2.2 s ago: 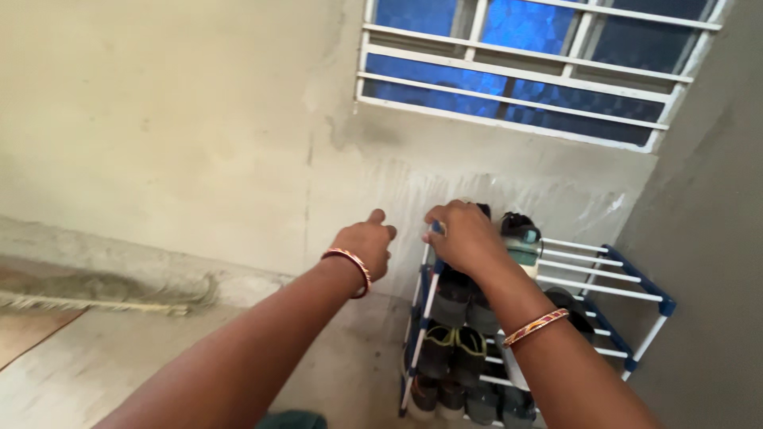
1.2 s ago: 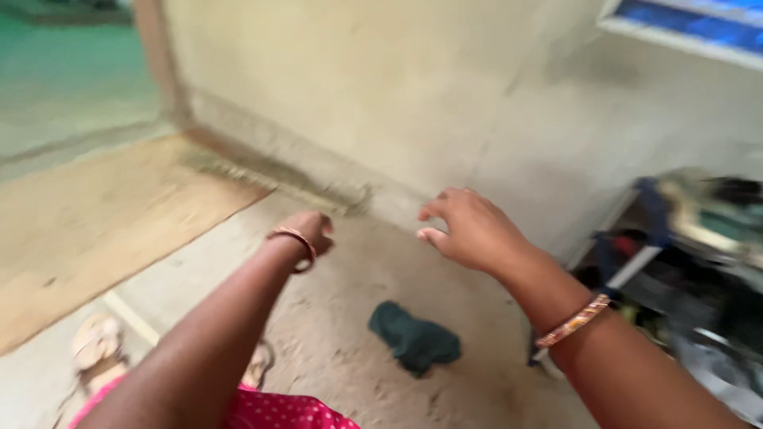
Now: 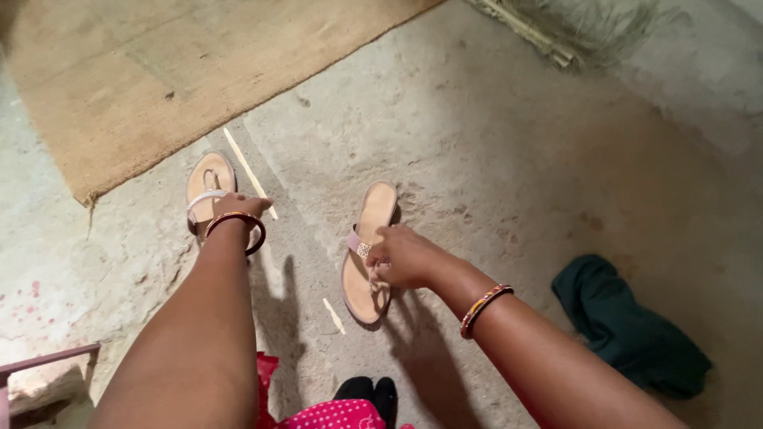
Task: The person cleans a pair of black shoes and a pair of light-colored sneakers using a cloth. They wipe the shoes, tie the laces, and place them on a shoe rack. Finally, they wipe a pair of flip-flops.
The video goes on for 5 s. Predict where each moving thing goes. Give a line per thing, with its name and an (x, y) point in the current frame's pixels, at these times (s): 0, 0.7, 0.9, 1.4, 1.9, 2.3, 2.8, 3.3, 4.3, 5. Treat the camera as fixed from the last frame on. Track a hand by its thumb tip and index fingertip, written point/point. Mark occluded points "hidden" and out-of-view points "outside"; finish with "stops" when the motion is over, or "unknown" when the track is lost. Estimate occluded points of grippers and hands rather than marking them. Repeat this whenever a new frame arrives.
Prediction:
tan flip-flop sandal: (211, 200) (480, 183) (532, 206) (542, 232) (542, 235) (607, 246) outside hidden hidden hidden
tan flip-flop sandal: (370, 253) (577, 251) (603, 251) (597, 267) stops
teal cloth: (626, 328) (626, 328) (626, 328) (626, 328) (617, 348) (719, 331) hidden outside outside hidden
left hand: (270, 203)/(247, 205) (481, 205)/(474, 197) (544, 224)/(528, 223) (566, 246)/(552, 229) (567, 216)/(549, 210) (612, 223)/(598, 223) outside unknown
right hand: (376, 277)/(368, 264) (630, 252)/(622, 240) (663, 265)/(655, 249) (619, 360)/(641, 317) (668, 374)/(688, 353) outside unknown

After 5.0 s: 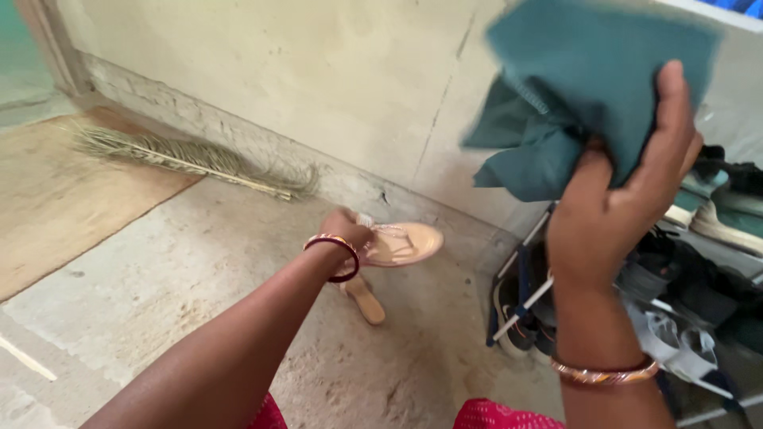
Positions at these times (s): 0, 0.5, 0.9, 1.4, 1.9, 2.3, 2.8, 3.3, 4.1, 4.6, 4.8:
tan flip-flop sandal: (379, 247) (373, 250) (376, 245) (375, 242) (371, 248) (362, 237) (387, 251) (395, 234) (403, 282) (402, 266) (386, 263)
teal cloth: (584, 101) (424, 238) (407, 261) (441, 258) (445, 264) (421, 255) (449, 238) (462, 277) (430, 234) (468, 252) (443, 245)
left hand: (370, 236)/(362, 229) (376, 227)/(381, 235) (366, 215)/(370, 221) (368, 221)/(374, 234) (404, 229)/(397, 232) (408, 237)/(402, 236) (405, 247)/(398, 242) (402, 247)/(416, 243) (410, 267)/(415, 268) (392, 258)/(411, 248) (390, 251)/(391, 237)
right hand: (588, 169)/(630, 121) (446, 238)/(437, 210) (417, 265)/(397, 235) (462, 257)/(453, 226) (467, 271)/(449, 236) (440, 266)/(413, 216) (474, 242)/(459, 202) (468, 258)/(449, 228) (443, 255)/(424, 215) (494, 258)/(474, 221) (465, 245)/(446, 201)

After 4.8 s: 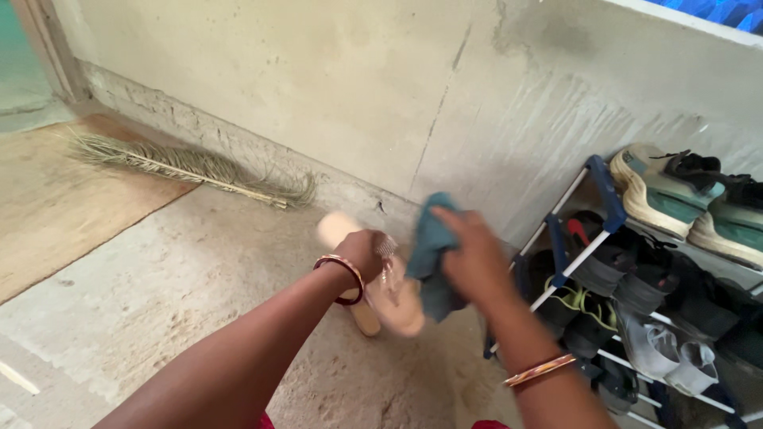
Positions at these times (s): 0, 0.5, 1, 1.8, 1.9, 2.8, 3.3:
tan flip-flop sandal: (379, 272) (358, 249) (374, 246) (359, 252) (325, 258) (290, 298) (290, 298)
tan flip-flop sandal: (364, 317) (364, 317) (364, 317) (364, 317) (364, 317) (364, 317) (358, 220)
teal cloth: (435, 254) (444, 271) (401, 273) (427, 281) (442, 290) (420, 270) (426, 275)
left hand: (383, 259)/(385, 245) (368, 235)/(368, 238) (363, 234)/(369, 231) (342, 230)/(346, 233) (320, 232)/(321, 235) (354, 292)/(346, 278) (345, 302)/(339, 293)
right hand: (457, 254)/(438, 210) (457, 272)/(437, 239) (422, 286)/(396, 239) (454, 279)/(432, 246) (457, 272)/(437, 243) (440, 269)/(421, 247) (447, 272)/(429, 251)

